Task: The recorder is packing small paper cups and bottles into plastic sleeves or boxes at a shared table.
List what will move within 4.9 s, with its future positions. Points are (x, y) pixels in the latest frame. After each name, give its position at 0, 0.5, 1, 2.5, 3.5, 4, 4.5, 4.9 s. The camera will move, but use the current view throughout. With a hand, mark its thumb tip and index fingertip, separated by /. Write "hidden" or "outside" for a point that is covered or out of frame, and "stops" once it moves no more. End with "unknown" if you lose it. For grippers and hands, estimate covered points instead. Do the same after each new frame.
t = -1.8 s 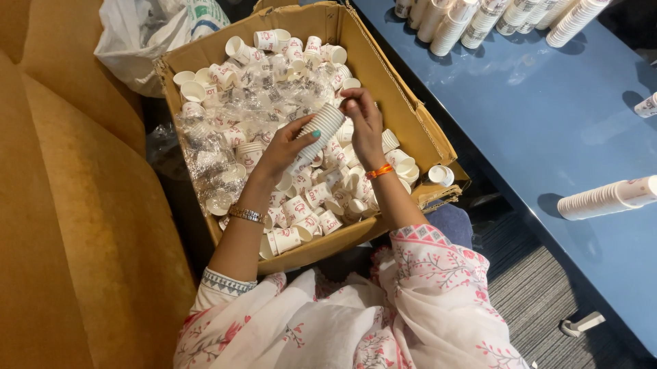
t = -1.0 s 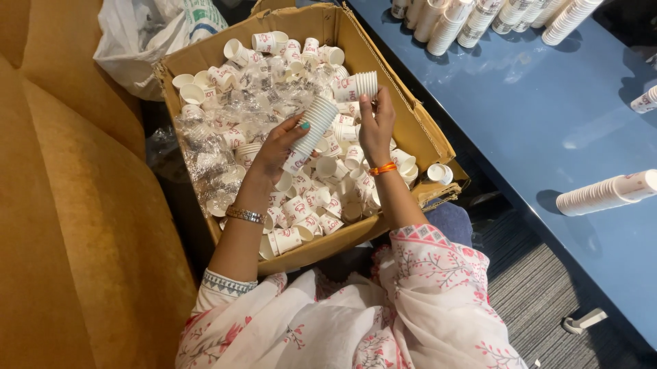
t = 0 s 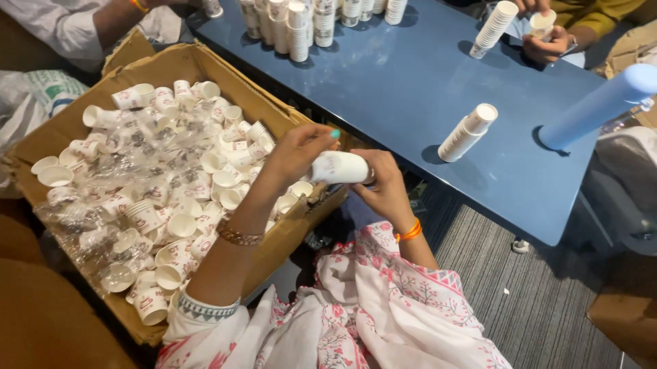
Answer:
tall stack of white paper cups: (341, 168) (502, 143) (504, 150) (500, 154) stops
clear printed plastic sleeve: hidden hidden hidden (165, 158) (237, 160) (443, 207) (572, 213) (565, 153)
left hand: (332, 137)/(334, 134) (457, 132)/(456, 134) (472, 142)/(468, 128) (191, 176)/(187, 166) (246, 152)/(237, 129) (451, 176)/(455, 152) (502, 173)/(504, 177) (494, 132)/(493, 151)
right hand: (349, 186)/(353, 153) (469, 162)/(491, 154) (481, 155)/(510, 141) (295, 198)/(292, 194) (316, 194)/(311, 172) (475, 204)/(479, 203) (556, 172)/(552, 172) (570, 134)/(548, 142)

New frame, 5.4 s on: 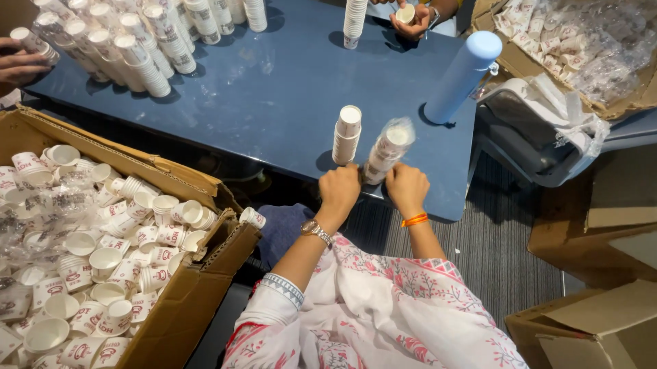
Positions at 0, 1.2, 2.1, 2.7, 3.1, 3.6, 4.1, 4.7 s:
tall stack of white paper cups: (387, 154) (380, 272) (387, 232) (389, 254) (408, 260) (408, 253) (426, 164) (405, 134)
clear printed plastic sleeve: (390, 147) (377, 278) (394, 234) (393, 261) (413, 269) (414, 262) (431, 162) (408, 132)
left hand: (356, 165)/(351, 173) (363, 209)/(361, 211) (381, 205)/(378, 205) (398, 220)/(394, 212) (408, 220)/(403, 210) (391, 203)/(385, 184) (373, 193)/(363, 175) (354, 158)/(306, 126)
right hand: (390, 165)/(394, 171) (380, 200)/(378, 209) (380, 230)/(394, 207) (391, 222)/(402, 212) (415, 214)/(420, 199) (403, 236)/(403, 210) (394, 177)/(414, 163) (382, 154)/(404, 141)

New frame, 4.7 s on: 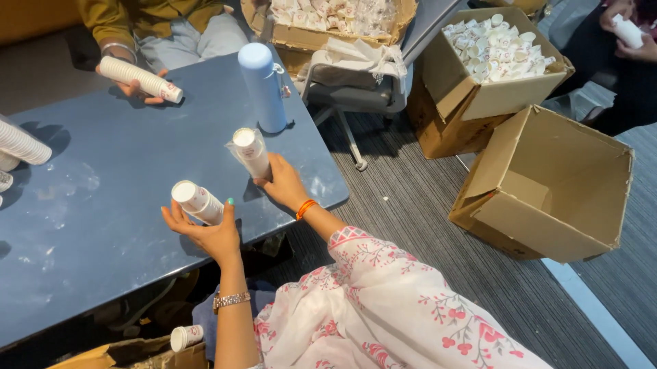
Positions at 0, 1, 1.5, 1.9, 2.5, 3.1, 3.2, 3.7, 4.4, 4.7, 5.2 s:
tall stack of white paper cups: (253, 156) (220, 108) stops
clear printed plastic sleeve: (250, 154) (217, 105) stops
left hand: (230, 202)/(162, 209) (242, 209)/(195, 204) (76, 330)/(36, 328) outside outside outside outside outside outside outside outside/(90, 368)
right hand: (254, 180)/(263, 157) (255, 181)/(258, 159) (117, 313)/(110, 316) outside outside outside (76, 365)/(62, 362) outside (73, 364)/(55, 349) outside/(52, 361) (102, 347)/(68, 368)

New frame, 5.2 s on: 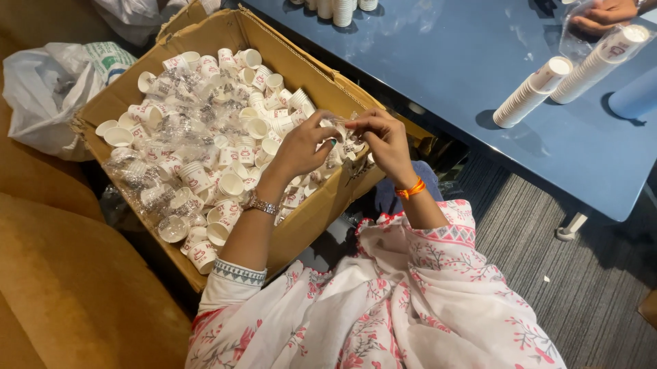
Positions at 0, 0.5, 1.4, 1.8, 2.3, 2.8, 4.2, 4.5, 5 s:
tall stack of white paper cups: (532, 92) (532, 92) (532, 92) (532, 92) (532, 92) (539, 95) (297, 154) (300, 164) (307, 161)
clear printed plastic sleeve: (349, 144) (427, 149) (535, 37) (535, 55) (537, 53) (548, 88) (297, 154) (300, 164) (307, 161)
left hand: (330, 144)/(340, 137) (448, 134)/(444, 132) (531, 72)/(535, 68) (515, 86)/(522, 75) (529, 87)/(539, 81) (503, 113)/(506, 103) (256, 128)/(270, 128) (263, 129)/(284, 148) (283, 144)/(281, 157)
right hand: (366, 134)/(349, 124) (462, 135)/(460, 128) (591, 67)/(573, 91) (575, 80)/(561, 102) (576, 77)/(564, 102) (535, 120)/(537, 125) (290, 107)/(295, 108) (284, 124)/(288, 121) (287, 121)/(291, 119)

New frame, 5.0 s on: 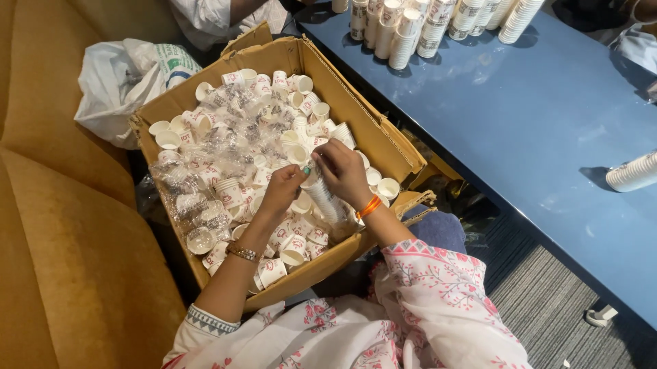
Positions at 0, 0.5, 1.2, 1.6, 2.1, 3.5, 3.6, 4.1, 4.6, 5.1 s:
tall stack of white paper cups: (633, 173) (633, 173) (633, 173) (633, 173) (633, 173) outside outside (519, 101) (471, 103) (471, 103)
tall stack of white paper cups: (324, 195) (315, 198) (329, 207) (301, 171) (434, 168) (473, 96) stops
clear printed plastic sleeve: (637, 172) (637, 172) (637, 172) (637, 172) (637, 172) outside outside (524, 97) (473, 99) (473, 99)
clear printed plastic sleeve: (324, 195) (315, 198) (328, 207) (305, 173) (432, 168) (473, 96) stops
left hand: (306, 172)/(301, 183) (291, 168)/(282, 178) (325, 190)/(319, 167) (273, 157)/(273, 155) (328, 183)/(341, 173) (328, 199)/(337, 186) (328, 199)/(336, 187) (328, 200)/(331, 187) (321, 195)/(321, 178) (311, 186)/(305, 170)
right hand: (313, 156)/(318, 155) (293, 195)/(297, 176) (323, 169)/(320, 160) (343, 179)/(315, 157) (406, 171)/(426, 147) (600, 173)/outside (588, 169)/outside (482, 126)/(508, 119) (463, 136)/(481, 124) (355, 194)/(354, 177)

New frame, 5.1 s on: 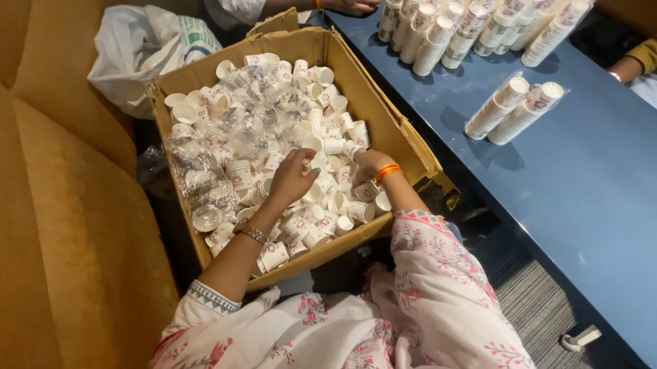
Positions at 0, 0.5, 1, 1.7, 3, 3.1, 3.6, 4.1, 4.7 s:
stack of nested paper cups: (311, 164) (306, 160) (308, 156) (275, 142) (296, 152) (299, 150) (295, 164) (290, 158) (285, 160)
left hand: (317, 170)/(313, 153) (318, 169)/(306, 137) (321, 163)/(306, 140) (279, 132)/(263, 118) (300, 138)/(291, 125) (297, 138)/(294, 127) (305, 142)/(299, 129) (289, 137)/(287, 125) (289, 142)/(280, 130)
right hand: (358, 183)/(358, 166) (318, 168)/(304, 163) (350, 137)/(349, 133) (303, 144)/(300, 137) (317, 128)/(310, 114) (324, 125)/(316, 109) (327, 117)/(319, 100) (321, 121)/(311, 114) (305, 160)/(297, 135)

